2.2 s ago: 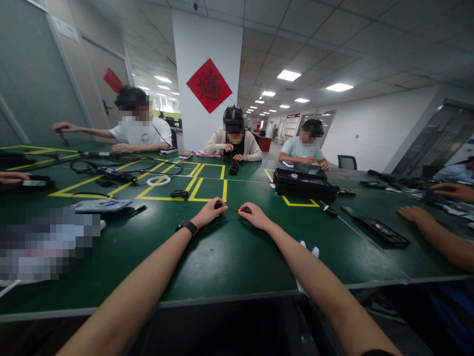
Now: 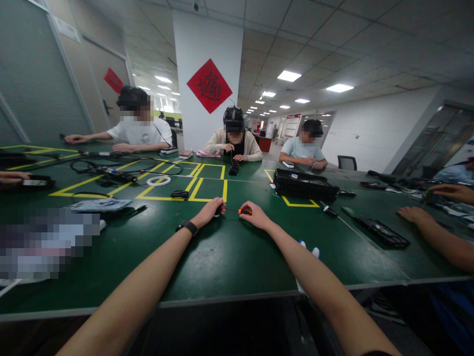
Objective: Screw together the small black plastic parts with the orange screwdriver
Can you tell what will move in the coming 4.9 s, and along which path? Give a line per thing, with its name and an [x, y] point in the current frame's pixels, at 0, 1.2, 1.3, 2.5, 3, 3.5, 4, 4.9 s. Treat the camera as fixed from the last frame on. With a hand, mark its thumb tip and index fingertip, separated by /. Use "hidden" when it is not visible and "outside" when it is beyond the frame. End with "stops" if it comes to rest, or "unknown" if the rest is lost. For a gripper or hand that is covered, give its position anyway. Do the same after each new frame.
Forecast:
left hand: [223, 199]/[226, 207] [222, 199]/[226, 207] [222, 199]/[225, 207] [222, 199]/[225, 207] [221, 198]/[225, 206] [222, 199]/[226, 207] [229, 210]/[226, 208] [224, 200]/[222, 203]
right hand: [241, 215]/[241, 210] [242, 212]/[241, 213] [243, 211]/[242, 214] [242, 214]/[241, 211] [242, 214]/[241, 211] [240, 216]/[240, 211] [242, 210]/[240, 214] [247, 201]/[246, 199]

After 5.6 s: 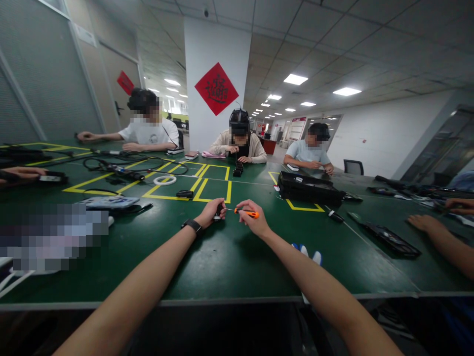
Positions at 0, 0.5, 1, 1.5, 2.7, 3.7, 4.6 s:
right hand: [241, 213]/[238, 208] [238, 218]/[236, 216] [237, 219]/[236, 219] [247, 208]/[242, 209] [247, 206]/[243, 207] [244, 209]/[240, 209] [243, 212]/[240, 211]

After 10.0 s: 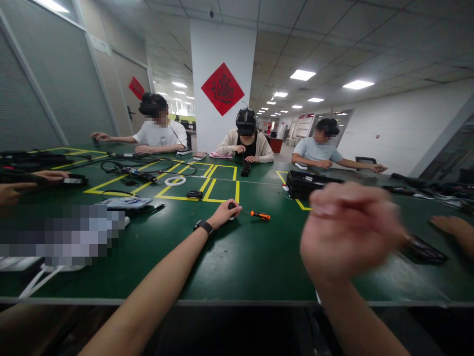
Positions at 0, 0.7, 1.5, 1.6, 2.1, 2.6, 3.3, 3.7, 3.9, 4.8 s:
right hand: [302, 192]/[283, 188] [251, 216]/[250, 212] [256, 216]/[254, 215] [255, 217]/[254, 212] [255, 216]/[253, 213] [255, 216]/[256, 210] [255, 210]/[253, 208] [257, 208]/[256, 207] [258, 208]/[257, 208] [257, 209]/[253, 207]

